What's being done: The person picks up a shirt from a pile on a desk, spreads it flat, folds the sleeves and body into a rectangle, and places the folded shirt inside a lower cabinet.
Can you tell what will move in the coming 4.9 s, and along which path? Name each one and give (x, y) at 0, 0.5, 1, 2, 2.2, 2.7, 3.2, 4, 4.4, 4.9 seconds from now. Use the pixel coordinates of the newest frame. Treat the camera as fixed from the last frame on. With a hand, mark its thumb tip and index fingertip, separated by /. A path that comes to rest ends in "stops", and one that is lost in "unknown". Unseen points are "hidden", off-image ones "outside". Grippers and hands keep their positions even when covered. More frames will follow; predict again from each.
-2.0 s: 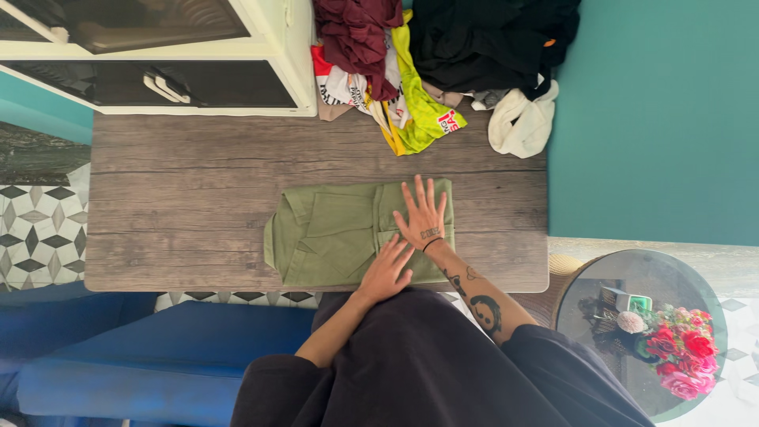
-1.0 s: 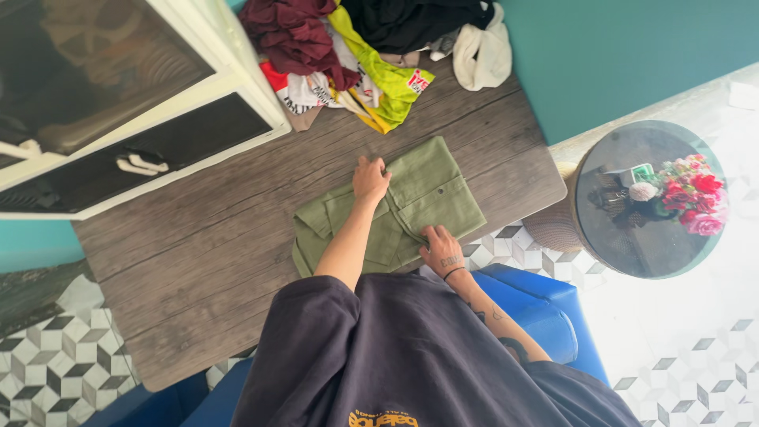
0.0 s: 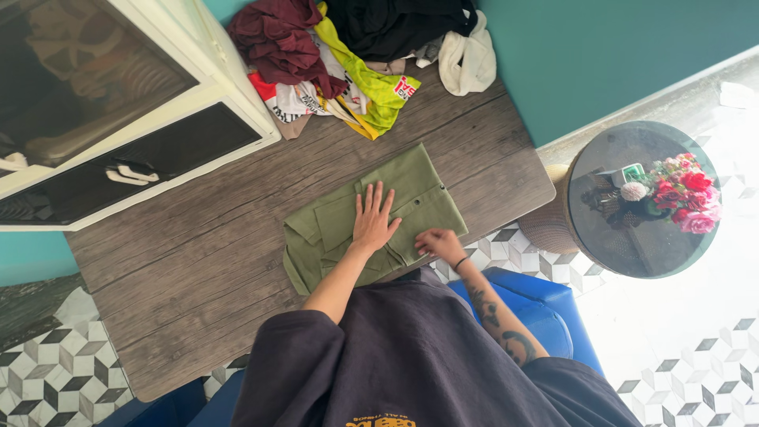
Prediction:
left hand: (398, 220)/(390, 190) (427, 258)/(433, 227) (468, 244)/(473, 217) (474, 248)/(479, 218) (466, 251)/(474, 223) (421, 261)/(424, 239) (399, 279)/(407, 252) (395, 236)/(398, 229) (396, 174)/(397, 160) (399, 160)/(396, 154)
right hand: (423, 236)/(417, 238) (474, 196)/(455, 200) (460, 155)/(447, 165) (408, 159)/(395, 173) (425, 127)/(410, 127) (390, 152)/(370, 160) (375, 188)/(360, 194) (444, 222)/(456, 213) (445, 228)/(454, 228) (452, 232)/(457, 234)

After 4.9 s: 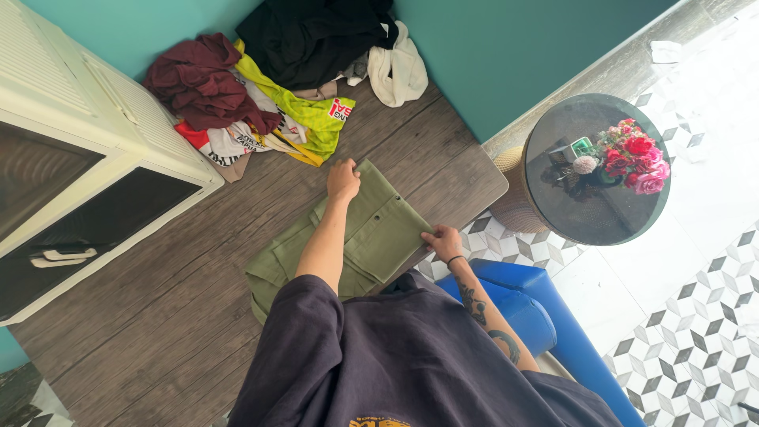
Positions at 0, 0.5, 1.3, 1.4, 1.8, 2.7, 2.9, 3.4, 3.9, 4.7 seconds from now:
olive green button-up shirt: (346, 246) (345, 241) (357, 229) (357, 229) (355, 218) (348, 217) (344, 219) (337, 226) (326, 240) (323, 238)
left hand: (357, 172)/(353, 167) (342, 188)/(332, 184) (329, 195)/(321, 191) (328, 194)/(320, 192) (329, 190)/(314, 182) (270, 237)/(264, 237) (267, 254)/(260, 240) (259, 255)/(254, 246) (243, 263)/(244, 255) (250, 285)/(239, 266)
right hand: (423, 235)/(429, 235) (425, 224)/(430, 221) (403, 239)/(416, 248) (398, 241)/(409, 250) (396, 233)/(403, 244) (359, 265)/(368, 277) (344, 291)/(357, 299) (319, 319)/(337, 318) (310, 329)/(327, 323) (319, 311)/(330, 304)

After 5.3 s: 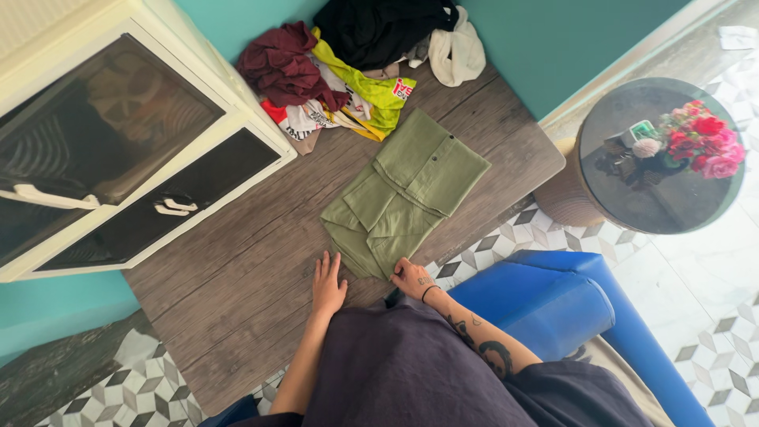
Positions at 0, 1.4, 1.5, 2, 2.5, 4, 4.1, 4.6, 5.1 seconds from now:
olive green button-up shirt: (403, 196) (393, 197) (393, 198) (395, 200) (397, 200) (379, 196) stops
left hand: (345, 280)/(337, 253) (333, 222)/(331, 209) (364, 230)/(359, 208) (357, 233)/(350, 215) (347, 234)/(347, 229) (352, 238)/(349, 234) (351, 242)/(349, 236) (352, 267)/(352, 243) (360, 286)/(368, 262)
right hand: (392, 276)/(400, 271) (390, 248)/(402, 238) (384, 242)/(397, 221) (380, 247)/(386, 226) (362, 257)/(363, 232) (354, 269)/(363, 235) (356, 269)/(365, 237) (354, 271)/(367, 240) (410, 226)/(423, 213)

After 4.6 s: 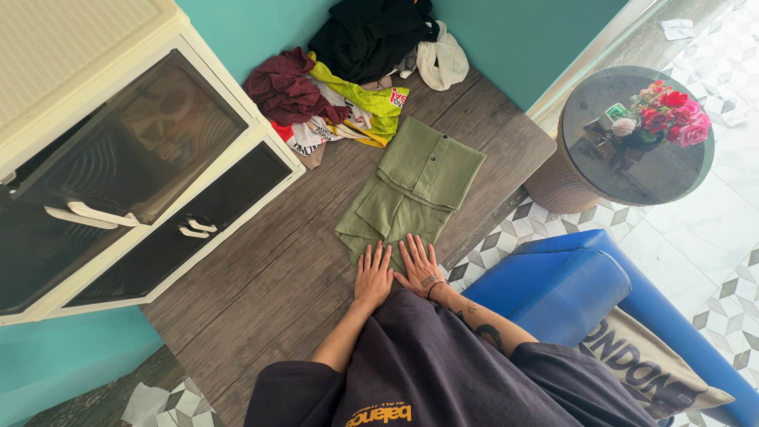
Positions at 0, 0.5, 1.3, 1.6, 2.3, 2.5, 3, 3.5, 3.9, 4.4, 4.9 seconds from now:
olive green button-up shirt: (410, 196) (413, 195) (389, 215) (401, 211) (386, 222) (387, 221) (387, 226) (383, 229) (388, 226) (381, 221) (380, 223)
left hand: (392, 271)/(388, 246) (403, 289)/(408, 263) (337, 267)/(315, 264) (346, 263)/(326, 260) (350, 258)/(337, 255) (350, 238)/(340, 232) (341, 212)/(335, 214) (334, 213)/(330, 216) (354, 219)/(341, 206) (406, 244)/(400, 217) (413, 210)/(410, 188)
right hand: (395, 274)/(403, 242) (443, 222)/(454, 208) (456, 197)/(468, 190) (471, 183)/(477, 178) (391, 291)/(389, 283) (409, 270)/(416, 276) (411, 262)/(411, 267) (405, 269)/(407, 274) (417, 253)/(426, 258) (406, 243)/(410, 218) (408, 238)/(415, 209)

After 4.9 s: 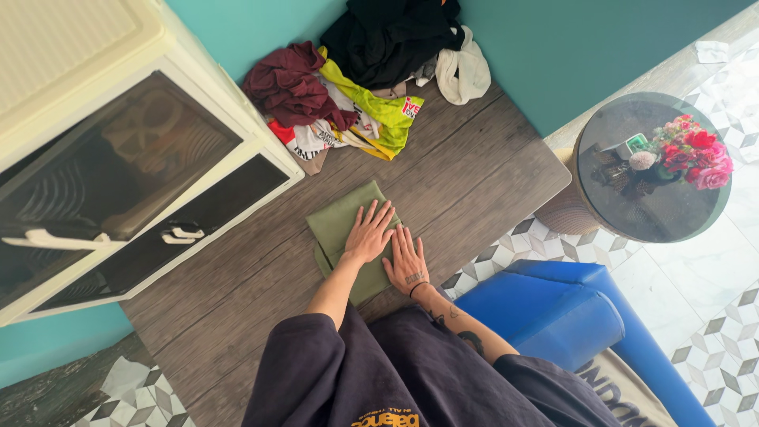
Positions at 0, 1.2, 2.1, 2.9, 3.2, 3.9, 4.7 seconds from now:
olive green button-up shirt: (357, 241) (370, 240) (371, 245) (368, 243) (366, 243) (375, 242) (380, 246)
left hand: (393, 231)/(392, 207) (349, 201)/(331, 182) (341, 223)/(327, 202) (370, 291)/(353, 264) (364, 303)/(351, 281) (366, 283)/(360, 261) (341, 284)/(321, 271)
right hand: (384, 259)/(395, 230) (387, 260)/(399, 230) (389, 269)/(398, 238) (397, 264)/(408, 236) (410, 253)/(420, 238) (394, 272)/(395, 266) (431, 252)/(439, 231)

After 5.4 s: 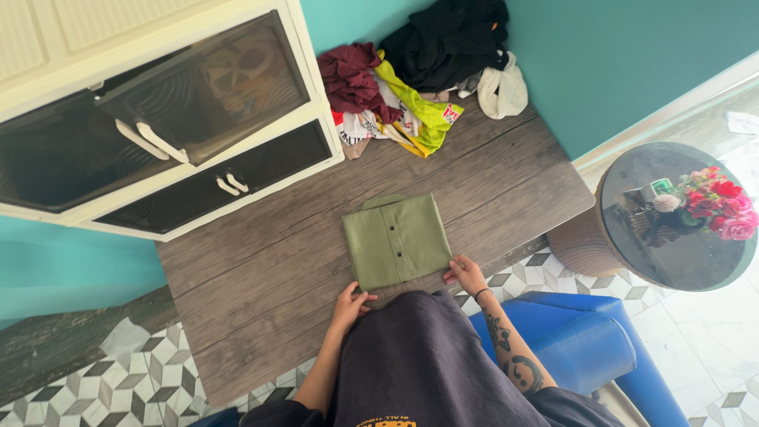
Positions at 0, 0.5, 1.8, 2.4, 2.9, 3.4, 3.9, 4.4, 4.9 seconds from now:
olive green button-up shirt: (397, 241) (395, 238) (393, 256) (386, 253) (390, 254) (391, 251) (388, 256) (394, 252) (454, 217)
left hand: (365, 292)/(361, 281) (367, 288)/(366, 284) (397, 288)/(393, 262) (362, 246)/(345, 225) (365, 237)/(352, 216) (395, 269)/(383, 244) (348, 268)/(328, 253) (353, 277)/(344, 258) (350, 275)/(339, 258)
right hand: (451, 260)/(449, 263) (448, 257)/(447, 261) (396, 281)/(401, 253) (405, 244)/(420, 219) (415, 237)/(425, 215) (394, 267)/(400, 239) (429, 259)/(444, 241) (433, 242)/(441, 240) (462, 203)/(472, 199)

